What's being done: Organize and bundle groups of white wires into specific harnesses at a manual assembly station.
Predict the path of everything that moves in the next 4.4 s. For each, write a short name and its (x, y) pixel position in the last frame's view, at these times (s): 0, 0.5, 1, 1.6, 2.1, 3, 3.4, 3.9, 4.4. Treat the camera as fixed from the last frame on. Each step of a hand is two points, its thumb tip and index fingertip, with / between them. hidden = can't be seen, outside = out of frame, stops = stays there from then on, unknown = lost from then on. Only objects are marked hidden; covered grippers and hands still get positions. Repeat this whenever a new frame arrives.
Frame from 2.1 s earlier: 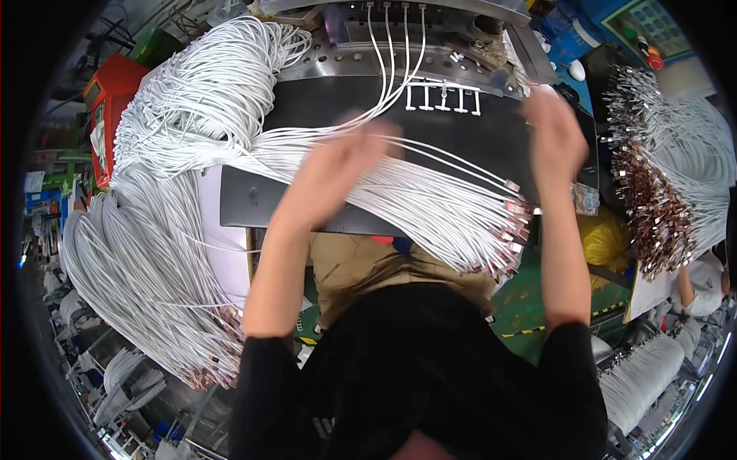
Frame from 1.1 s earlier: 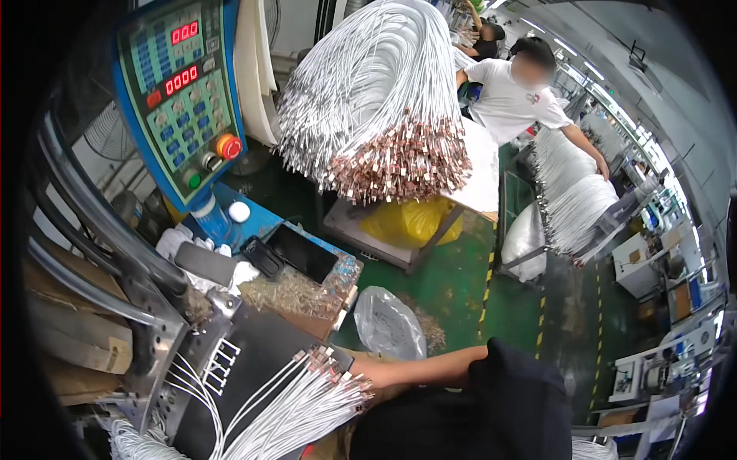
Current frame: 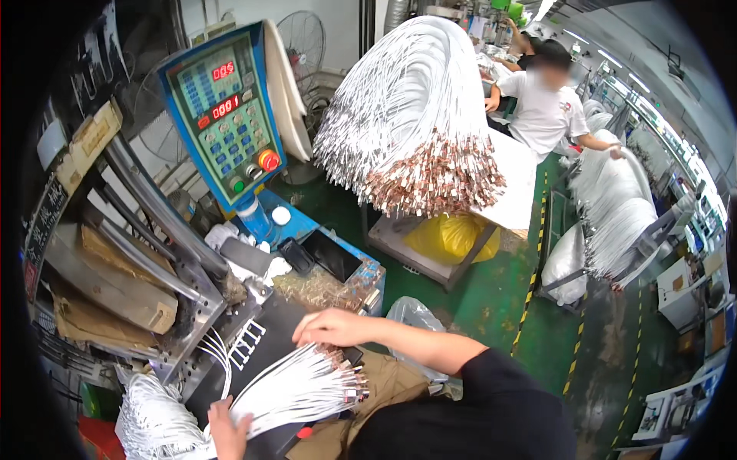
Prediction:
white plastic molding runner: (245, 344) (240, 351) (415, 320) hidden hidden hidden hidden hidden hidden
bunch of four white cables: hidden hidden (271, 347) (256, 373) (220, 369) (275, 401) (267, 386) stops
left hand: (252, 414)/(233, 396) (265, 392)/(255, 389) (272, 368)/(261, 363) (257, 389)/(256, 386) (210, 395)/(214, 398) (263, 352)/(275, 347) (248, 348)/(256, 344) (260, 346)/(268, 345) (259, 346)/(267, 347)
right hand: (305, 340)/(302, 346) (250, 355)/(247, 353) (407, 306)/(405, 317) (263, 370)/(251, 349) (266, 351)/(253, 346) (253, 360)/(238, 354) (267, 335)/(250, 328) (257, 320)/(253, 323) (262, 331)/(257, 326)

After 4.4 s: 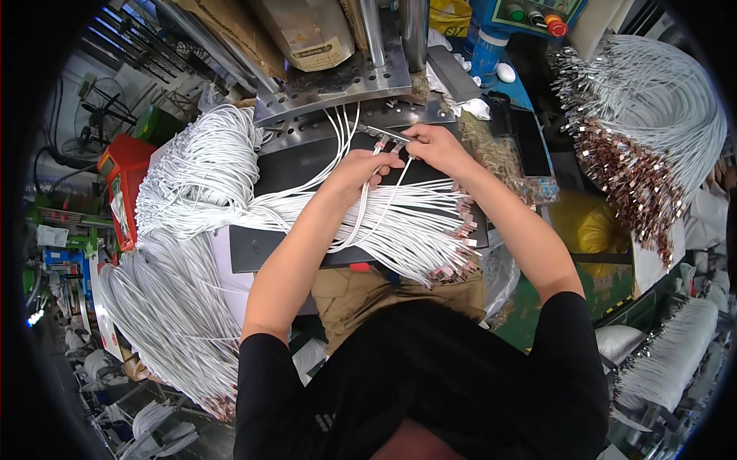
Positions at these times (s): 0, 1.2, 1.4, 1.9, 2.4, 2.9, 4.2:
metal connector jig bar: (391, 135) (394, 144) (387, 152) (387, 152) (387, 152) (357, 122) hidden
white plastic molding runner: hidden hidden hidden hidden (369, 125) (391, 138) (391, 138)
bunch of four white cables: (343, 140) (343, 140) (343, 140) (325, 139) hidden hidden hidden
bunch of four white cables: (371, 201) (379, 203) (388, 209) (388, 209) (388, 209) (367, 171) (344, 139)
left hand: (394, 156)/(397, 164) (379, 159)/(379, 172) (338, 110)/(332, 106) (341, 145)/(339, 148) (263, 182)/(263, 190) (389, 199)/(378, 202) (328, 96)/(321, 73)
right hand: (408, 146)/(403, 139) (413, 160)/(413, 150) (404, 116)/(407, 102) (365, 49)/(371, 45) (388, 113)/(390, 102) (399, 121)/(394, 110) (351, 96)/(360, 78)

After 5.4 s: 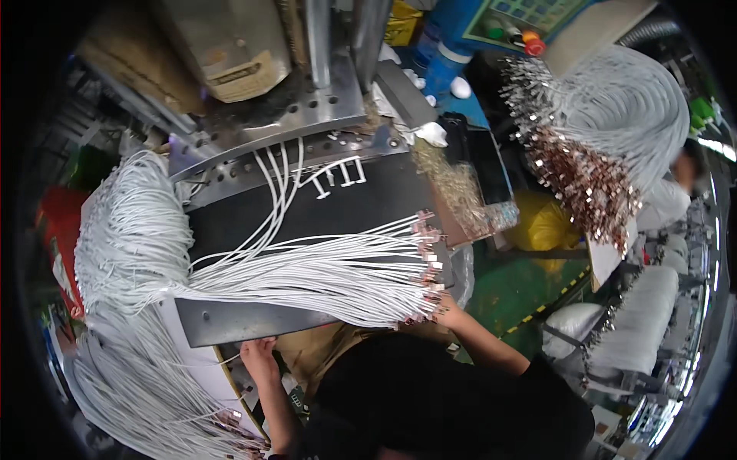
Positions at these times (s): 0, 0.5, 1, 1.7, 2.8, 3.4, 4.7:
white plastic molding runner: (337, 175) (337, 175) (450, 258) hidden hidden hidden hidden
bunch of four white cables: hidden hidden hidden (351, 263) (322, 233) (322, 315) (334, 267)
left hand: (244, 332)/(255, 332) (326, 339)/(310, 321) (240, 267)/(235, 245) (348, 279)/(327, 269) (283, 225)/(275, 233) (357, 246)/(369, 250) (354, 215)/(355, 219)
right hand: (417, 308)/(411, 289) (469, 232)/(457, 247) (487, 253)/(468, 263) (387, 272)/(388, 245) (360, 223)/(347, 212) (358, 203)/(342, 198) (370, 168)/(354, 171)

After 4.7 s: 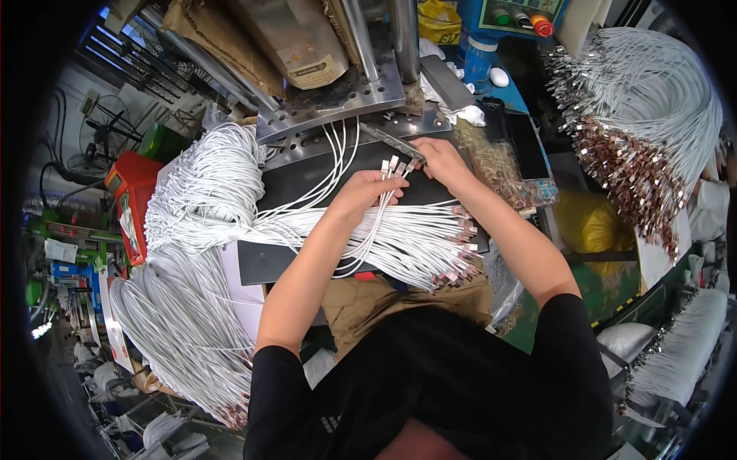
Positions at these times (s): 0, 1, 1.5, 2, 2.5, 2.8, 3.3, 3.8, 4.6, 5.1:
metal connector jig bar: (393, 141) (401, 142) (407, 148) (398, 170) (398, 170) (398, 170) (398, 170) (398, 170) hidden hidden
bunch of four white cables: (342, 159) (342, 159) (342, 159) (342, 159) (330, 150) (322, 151) (154, 199) hidden hidden hidden
bunch of four white cables: (379, 219) (375, 212) (382, 210) (391, 221) (391, 221) (391, 221) (391, 221) (398, 211) (344, 113) (348, 148)
left hand: (402, 180)/(404, 185) (385, 167)/(391, 174) (379, 166)/(385, 178) (345, 151)/(339, 159) (340, 141)/(348, 145) (344, 139)/(353, 143) (159, 192)/(175, 185) (396, 248)/(395, 236) (360, 124)/(351, 130) (327, 113)/(318, 93)
right hand: (420, 144)/(408, 149) (411, 159)/(413, 154) (414, 167)/(415, 159) (443, 172)/(440, 169) (392, 317)/(384, 311) (376, 78)/(376, 68) (351, 71)/(372, 48) (430, 154)/(419, 135) (364, 58)/(369, 54) (339, 117)/(344, 89)

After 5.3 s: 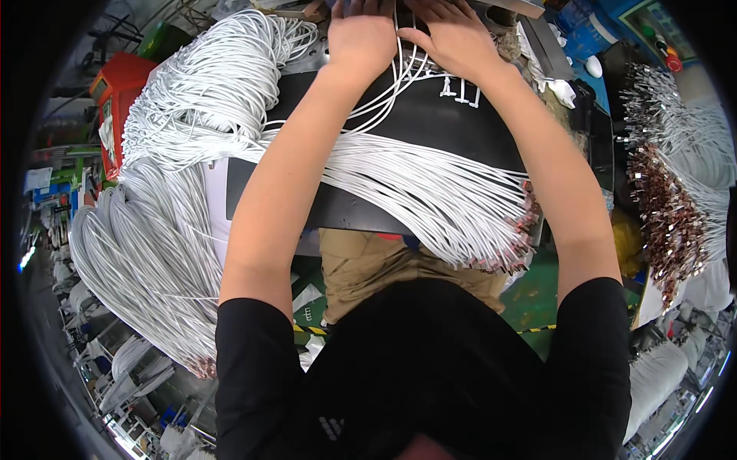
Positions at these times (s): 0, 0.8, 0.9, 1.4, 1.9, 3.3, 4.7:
left hand: (389, 21)/outside (392, 23)/outside (376, 105)/(377, 98) (299, 221)/(314, 228) (312, 213)/(333, 217) (314, 138)/(310, 129) (382, 121)/(376, 120)
right hand: (405, 28)/outside (434, 36)/(438, 26) (538, 93)/(531, 78) (493, 269)/(497, 256) (507, 234)/(506, 225) (539, 251)/(533, 254) (478, 134)/(469, 122)

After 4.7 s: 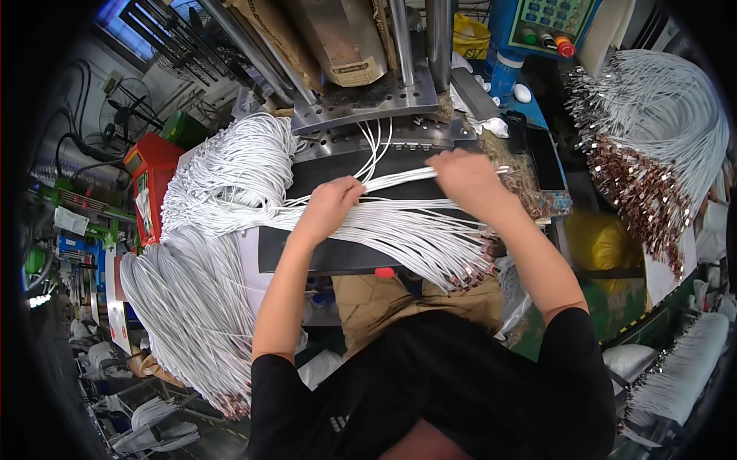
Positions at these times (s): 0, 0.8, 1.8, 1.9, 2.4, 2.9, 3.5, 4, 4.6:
metal connector jig bar: (416, 146) (416, 146) (416, 146) (405, 146) (414, 151) (416, 156) (423, 154) (428, 150) (417, 169)
bunch of four white cables: (400, 177) (398, 173) (385, 211) (386, 211) (392, 214) (394, 215) (399, 211) (402, 209) (412, 221)
left hand: (363, 186)/(360, 187) (367, 180)/(356, 186) (396, 154)/(404, 159) (398, 157)/(406, 161) (419, 175)/(421, 182) (419, 174)/(421, 181) (411, 171)/(415, 178) (399, 167)/(402, 176) (364, 131)/(366, 133)
right hand: (434, 181)/(427, 175) (435, 177)/(426, 162) (434, 153)/(429, 133) (434, 159)/(427, 137) (433, 156)/(424, 160) (428, 165)/(424, 159) (429, 172)/(432, 163) (435, 168)/(439, 161) (424, 126)/(428, 112)

